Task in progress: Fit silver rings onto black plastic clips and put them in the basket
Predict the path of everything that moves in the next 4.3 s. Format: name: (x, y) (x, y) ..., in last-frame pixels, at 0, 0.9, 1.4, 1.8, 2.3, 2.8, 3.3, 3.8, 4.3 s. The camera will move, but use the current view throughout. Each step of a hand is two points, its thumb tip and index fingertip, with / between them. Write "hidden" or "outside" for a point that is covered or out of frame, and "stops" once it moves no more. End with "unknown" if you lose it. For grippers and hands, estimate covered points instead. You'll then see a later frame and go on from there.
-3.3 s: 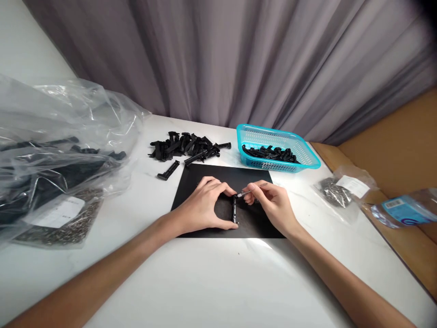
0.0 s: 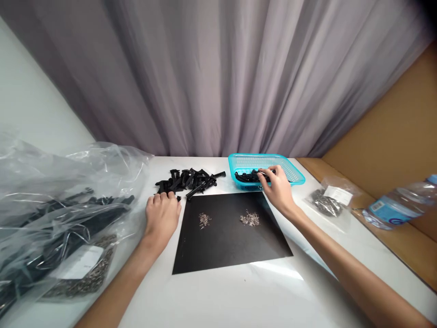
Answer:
black plastic clip: hidden hidden (232, 211) (231, 219) (231, 218) (238, 229) (241, 226) (239, 223) (242, 230)
thin metal pick tool: hidden (270, 216) (263, 219) (261, 221) (262, 222) (263, 224) (263, 223) (262, 225) (258, 223)
left hand: (178, 201)/(171, 202) (221, 203)/(221, 194) (238, 219)/(233, 200) (230, 208)/(235, 216) (237, 216)/(236, 221) (248, 247)/(241, 216) (250, 244)/(241, 214) (246, 240)/(239, 208) (248, 248)/(242, 217)
right hand: (260, 175)/(258, 173) (258, 204)/(257, 207) (258, 210)/(254, 213) (255, 214)/(253, 217) (253, 216)/(252, 218) (251, 218)/(250, 220) (249, 221)/(247, 223) (247, 223)/(247, 226) (249, 216)/(247, 218)

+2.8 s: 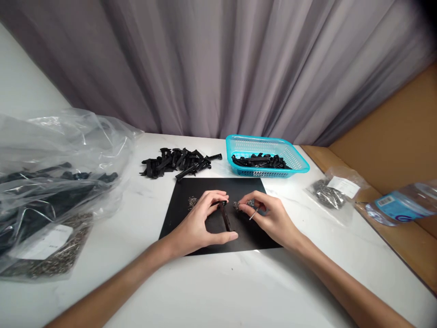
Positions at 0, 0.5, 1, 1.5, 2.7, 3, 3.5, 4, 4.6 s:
thin metal pick tool: (255, 212) (255, 211) (253, 214) (249, 212) (238, 221) (238, 222) (237, 231) (242, 229) hidden
right hand: (242, 206)/(241, 207) (239, 209)/(237, 210) (236, 211)/(236, 214) (240, 204)/(237, 205) (233, 207)/(230, 210) (234, 207)/(232, 212) (235, 211)/(231, 219) (235, 211)/(232, 215) (232, 205)/(233, 208)

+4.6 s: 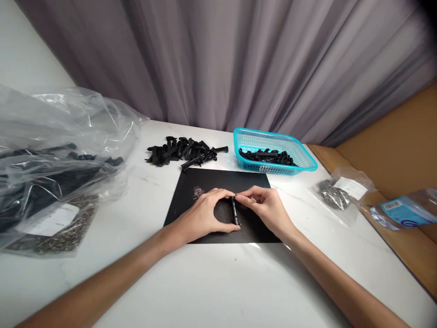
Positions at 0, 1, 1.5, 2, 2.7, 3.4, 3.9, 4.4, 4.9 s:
thin metal pick tool: hidden (247, 207) (251, 210) (243, 207) (245, 209) (247, 212) (245, 216) (247, 218) (249, 219)
right hand: (237, 196)/(237, 199) (240, 196)/(237, 200) (242, 200)/(238, 198) (241, 199)/(238, 201) (241, 198)/(238, 201) (244, 199)/(242, 203) stops

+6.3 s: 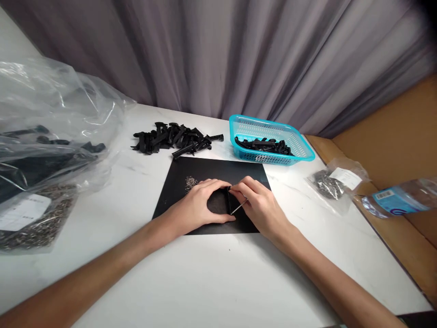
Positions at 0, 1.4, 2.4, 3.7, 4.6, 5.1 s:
thin metal pick tool: (238, 208) (241, 202) (234, 205) (244, 205) (253, 197) (249, 193)
right hand: (235, 191)/(231, 195) (238, 186)/(235, 188) (236, 188)/(232, 192) (241, 191)/(233, 186) (237, 185)/(233, 184) (227, 188)/(235, 191)

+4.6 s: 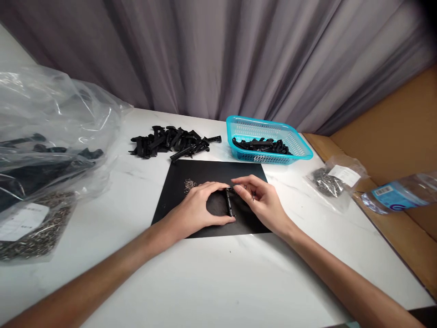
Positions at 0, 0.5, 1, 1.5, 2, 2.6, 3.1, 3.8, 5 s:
black plastic clip: (229, 202) (230, 202) (229, 202) (229, 201) (230, 202) (206, 170) (175, 157) (191, 165) (192, 163)
thin metal pick tool: (253, 198) (248, 194) (243, 190) (238, 186) (235, 189) hidden hidden hidden hidden
left hand: (234, 218)/(230, 189) (235, 217)/(232, 191) (233, 217)/(231, 189) (233, 217)/(230, 190) (233, 217)/(233, 188) (216, 183)/(209, 157) (187, 159)/(171, 139) (202, 176)/(190, 154) (203, 174)/(189, 152)
right hand: (236, 186)/(232, 185) (226, 190)/(234, 192) (252, 169)/(238, 180) (237, 181)/(240, 185) (234, 184)/(237, 189) (250, 175)/(240, 187) (190, 215)/(180, 198) (201, 199)/(200, 202) (202, 192)/(203, 195)

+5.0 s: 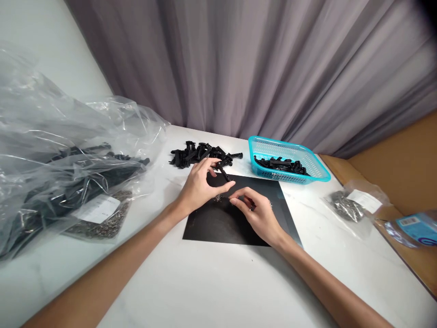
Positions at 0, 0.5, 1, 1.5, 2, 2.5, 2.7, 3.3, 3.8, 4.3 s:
black plastic clip: (224, 173) (233, 175) (238, 179) (233, 176) (229, 173) (231, 172) (229, 173) (238, 184) (240, 186) (241, 187)
left hand: (232, 183)/(223, 164) (244, 188)/(233, 161) (249, 196)/(237, 167) (245, 191)/(233, 166) (243, 184)/(229, 162) (242, 185)/(231, 160) (235, 188)/(233, 159) (240, 196)/(244, 170) (239, 198)/(247, 169) (239, 198)/(249, 172)
right hand: (232, 198)/(231, 201) (250, 188)/(248, 188) (250, 188)/(245, 188) (248, 191)/(247, 191) (250, 190)/(247, 191) (253, 190)/(250, 192) (251, 190)/(249, 194) (250, 196)/(246, 197) (251, 198)/(247, 197) (249, 200)/(244, 201)

